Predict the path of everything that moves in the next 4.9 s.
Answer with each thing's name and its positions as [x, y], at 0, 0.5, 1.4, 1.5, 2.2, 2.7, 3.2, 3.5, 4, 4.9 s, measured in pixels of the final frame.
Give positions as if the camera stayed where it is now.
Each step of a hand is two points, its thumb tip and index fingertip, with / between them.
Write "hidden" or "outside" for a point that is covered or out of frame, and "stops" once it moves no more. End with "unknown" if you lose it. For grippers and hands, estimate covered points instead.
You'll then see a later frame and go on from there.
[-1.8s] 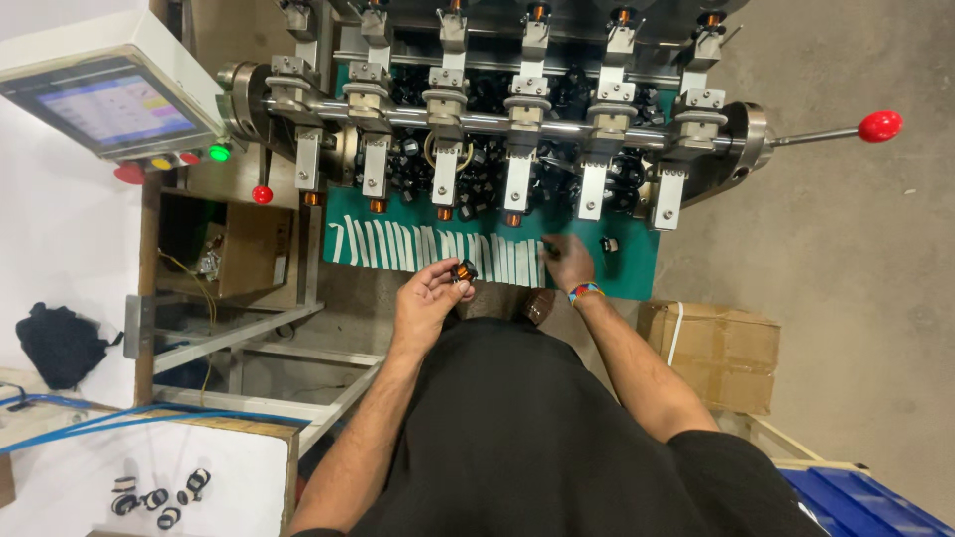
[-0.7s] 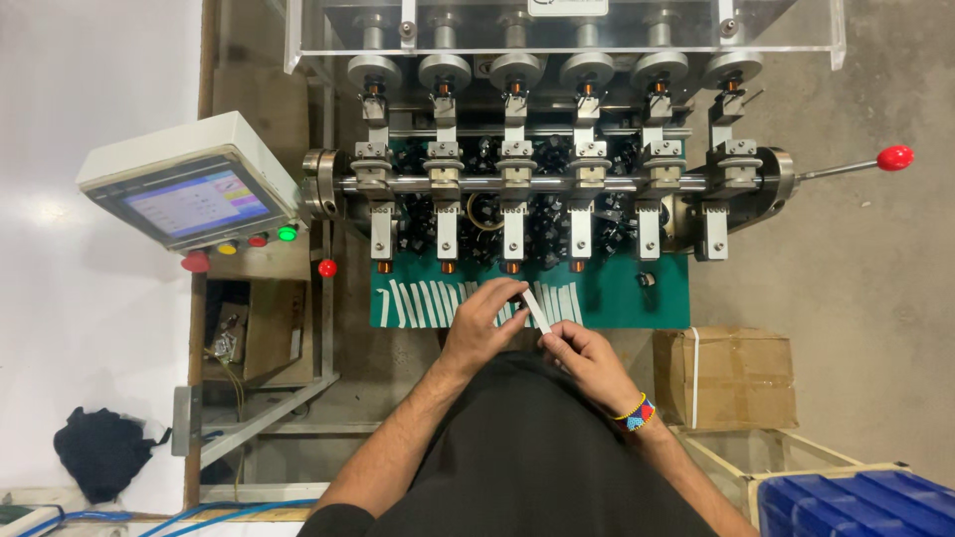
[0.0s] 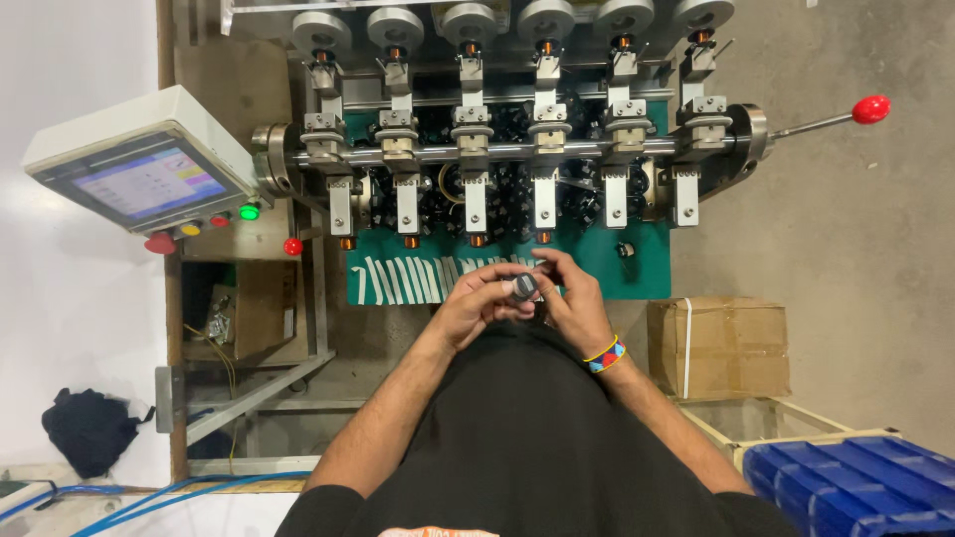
black bobbin with copper coil: [524, 286] [561, 309] [606, 250] stops
black bobbin with copper coil: [545, 236] [545, 236] [545, 236] [545, 236] [497, 291] [523, 282] [547, 275] [511, 276] [493, 284] [519, 298]
white tape strip: [552, 271] [552, 271] [552, 271] [552, 271] [552, 271] [552, 271] [552, 271] [552, 271] [542, 274] [512, 300]
left hand: [511, 284]/[525, 263] [560, 319]/[550, 280] [528, 241]/[529, 248] [544, 252]/[546, 258] [494, 308]/[509, 271] [514, 289]/[521, 263] [543, 289]/[538, 263] [516, 289]/[506, 264] [501, 300]/[495, 268] [503, 296]/[515, 285]
right hand: [540, 275]/[535, 260] [572, 316]/[571, 297] [565, 264]/[555, 248] [556, 244]/[538, 243] [519, 272]/[511, 309] [539, 277]/[537, 278] [551, 310]/[552, 315] [551, 281]/[548, 276] [534, 289]/[538, 283] [540, 298]/[537, 287]

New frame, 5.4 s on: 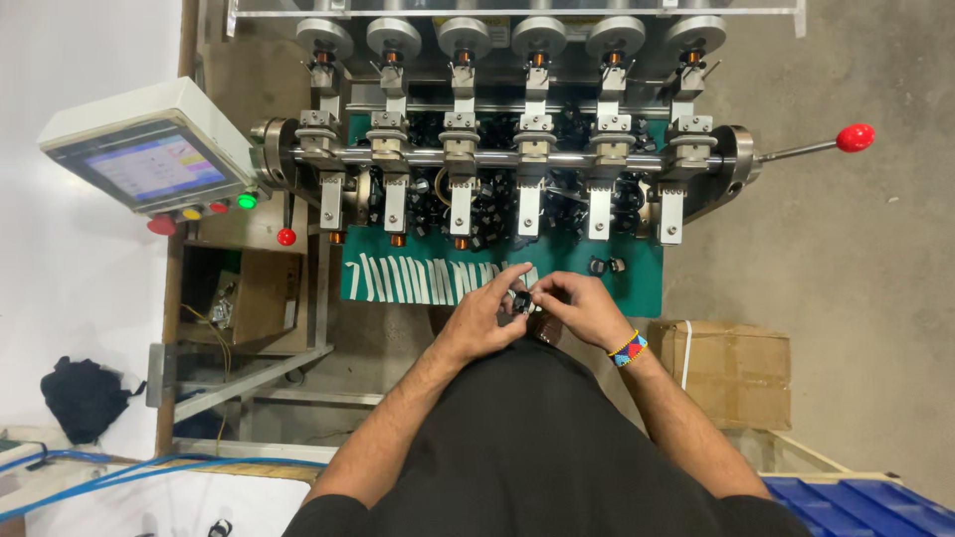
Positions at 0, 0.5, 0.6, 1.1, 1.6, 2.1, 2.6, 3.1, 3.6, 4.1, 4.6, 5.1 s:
black bobbin with copper coil: [521, 300] [534, 306] [570, 301] [590, 279] stops
black bobbin with copper coil: [461, 242] [461, 242] [461, 242] [461, 242] [460, 251] [502, 310] [538, 316] [570, 320] [549, 314] [489, 300] [466, 313] [507, 279]
left hand: [522, 319]/[526, 264] [527, 296]/[516, 284] [484, 243]/[467, 235] [419, 250]/[416, 247] [451, 269]/[449, 257] [407, 80]/[395, 80] [400, 82]/[388, 86] [390, 78]/[388, 84] [432, 103]/[421, 89] [482, 311]/[493, 285] [465, 318]/[478, 297] [503, 294]/[504, 270]
right hand: [537, 294]/[536, 290] [543, 315]/[544, 296] [565, 301]/[573, 292] [540, 287]/[546, 277] [479, 252]/[465, 266] [518, 301]/[505, 323] [549, 305]/[536, 326] [573, 307]/[560, 329] [556, 299]/[548, 328] [509, 282]/[501, 319] [489, 300]/[488, 306] [501, 320]/[497, 331]

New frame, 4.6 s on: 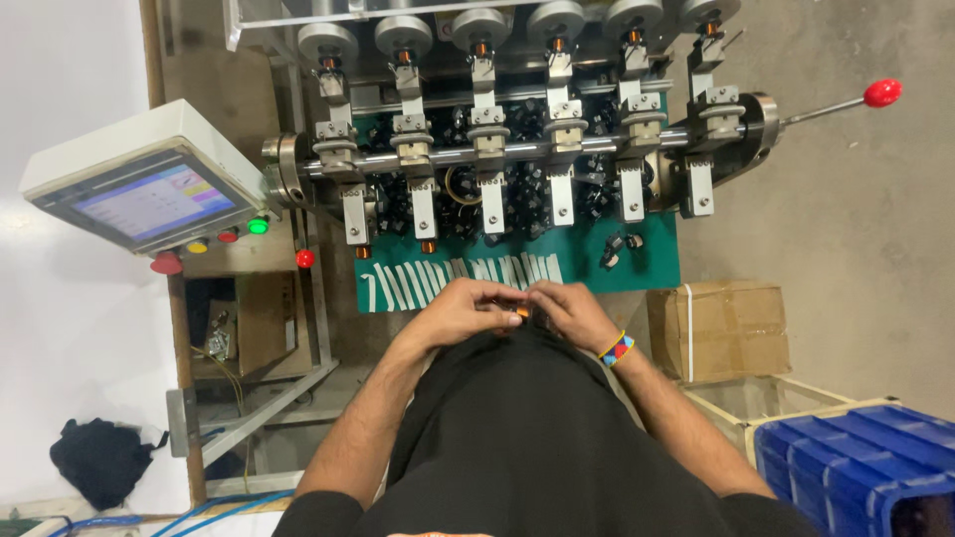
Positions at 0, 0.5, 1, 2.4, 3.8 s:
black bobbin with copper coil: [522, 310] [553, 271] [532, 291] [577, 278] [523, 284]
white tape strip: [555, 268] [555, 268] [555, 268] [565, 293] [528, 292]
left hand: [510, 315]/[518, 292] [542, 285]/[537, 261] [529, 304]/[517, 280] [561, 292]/[573, 258] [525, 301]/[523, 246]
right hand: [532, 293]/[529, 300] [547, 311]/[542, 323] [550, 255]/[548, 248] [571, 281]/[571, 258] [536, 280]/[534, 272]

